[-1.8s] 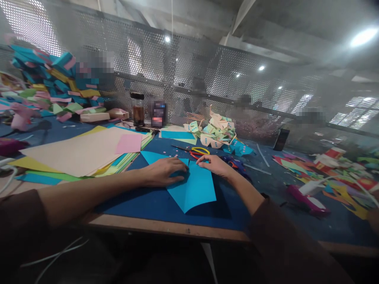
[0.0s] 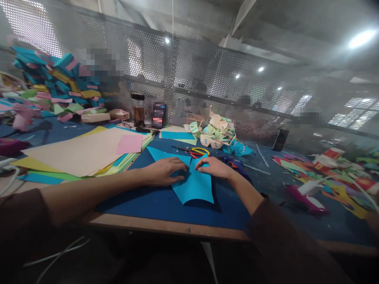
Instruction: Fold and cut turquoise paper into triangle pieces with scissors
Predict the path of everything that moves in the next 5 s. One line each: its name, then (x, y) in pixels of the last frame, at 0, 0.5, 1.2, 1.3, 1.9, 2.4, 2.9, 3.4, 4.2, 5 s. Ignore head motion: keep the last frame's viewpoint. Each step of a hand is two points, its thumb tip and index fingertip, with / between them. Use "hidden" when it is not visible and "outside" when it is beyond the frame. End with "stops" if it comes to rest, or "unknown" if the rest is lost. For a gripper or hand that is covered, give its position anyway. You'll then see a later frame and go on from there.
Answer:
left hand: (184, 179)/(188, 174) (184, 183)/(189, 173) (184, 185)/(188, 173) (184, 185)/(188, 174) (185, 186)/(188, 174) (186, 188)/(189, 174) (185, 193)/(188, 174) (185, 195)/(189, 174) (184, 197)/(189, 174) (183, 198)/(189, 174)
right hand: (199, 170)/(196, 171) (198, 168)/(196, 169) (200, 174)/(196, 174) (199, 173)/(196, 173) (201, 179)/(197, 178) (202, 183)/(198, 181) (202, 182)/(197, 181) (205, 187)/(200, 186) (206, 191)/(201, 187) (209, 195)/(203, 190)

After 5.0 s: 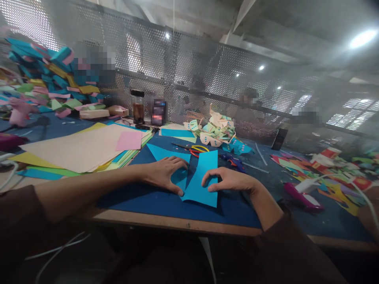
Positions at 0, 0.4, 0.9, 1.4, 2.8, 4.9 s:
folded turquoise paper triangle: (174, 168) (174, 168) (174, 168) (174, 168) hidden (161, 153)
turquoise paper strip: (204, 178) (204, 178) (205, 180) (204, 181) (199, 168) hidden
right hand: (208, 192)/(202, 187) (209, 192)/(204, 188) (210, 192)/(205, 189) (207, 191)/(201, 186) (204, 179)/(202, 179) unknown

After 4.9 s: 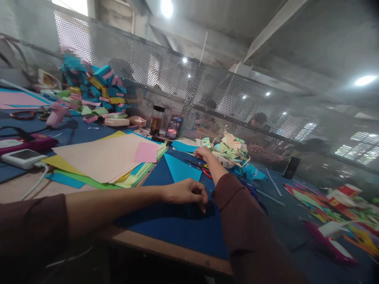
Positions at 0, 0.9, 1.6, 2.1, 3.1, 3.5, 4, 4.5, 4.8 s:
folded turquoise paper triangle: (182, 171) (186, 174) (187, 180) (187, 180) (186, 177) (187, 177) (190, 173) (192, 171) (184, 180)
left hand: (210, 203)/(206, 205) (175, 163)/(175, 159) (175, 166)/(174, 160) (175, 166)/(173, 160) (171, 155)/(170, 148) (176, 156)/(174, 150) (178, 148)/(177, 145) (175, 147)/(178, 142) (177, 146)/(181, 141)

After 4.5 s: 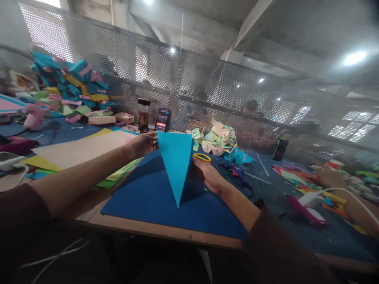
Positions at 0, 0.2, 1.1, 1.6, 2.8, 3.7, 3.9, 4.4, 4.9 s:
folded turquoise paper triangle: (176, 160) (169, 169) (165, 165) (178, 160) (165, 168) (168, 169) (169, 169) (170, 170) (166, 167)
left hand: (160, 138)/(162, 134) (161, 137)/(165, 133) (165, 132)/(170, 141) (171, 151)/(173, 143) (162, 157)/(168, 152) (182, 179)/(183, 169) (181, 179)/(183, 169) (182, 179)/(184, 168) (182, 179)/(191, 181)
right hand: (191, 155)/(181, 162) (181, 167)/(173, 167) (176, 172)/(181, 174) (185, 162)/(188, 166) (192, 166)/(196, 171) (184, 179)/(185, 174) (186, 179)/(185, 174) (195, 179)/(190, 174) (191, 179)/(190, 173)

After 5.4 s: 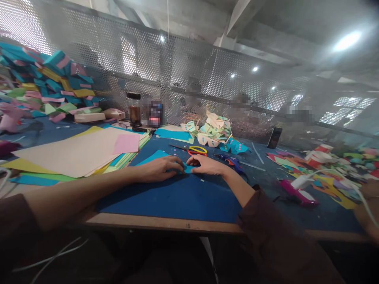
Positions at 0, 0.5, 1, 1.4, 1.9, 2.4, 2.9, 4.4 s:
left hand: (177, 173)/(185, 176) (175, 173)/(180, 176) (173, 174)/(178, 177) (171, 174)/(175, 178) (169, 175)/(174, 178) (166, 175)/(171, 178) (164, 174)/(167, 178) (173, 174)/(173, 168)
right hand: (191, 172)/(186, 167) (195, 172)/(188, 167) (200, 172)/(190, 168) (201, 171)/(190, 167) (202, 171)/(190, 168) (202, 171)/(190, 168) (202, 171)/(190, 168) (190, 161)/(188, 160)

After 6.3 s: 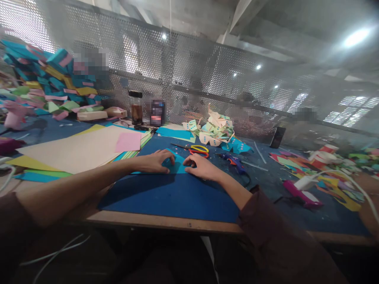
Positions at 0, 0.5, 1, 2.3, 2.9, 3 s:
left hand: (167, 172)/(173, 166) (169, 173)/(172, 166) (163, 173)/(171, 166) (157, 173)/(167, 160) (151, 172)/(162, 159) (151, 173)/(161, 158)

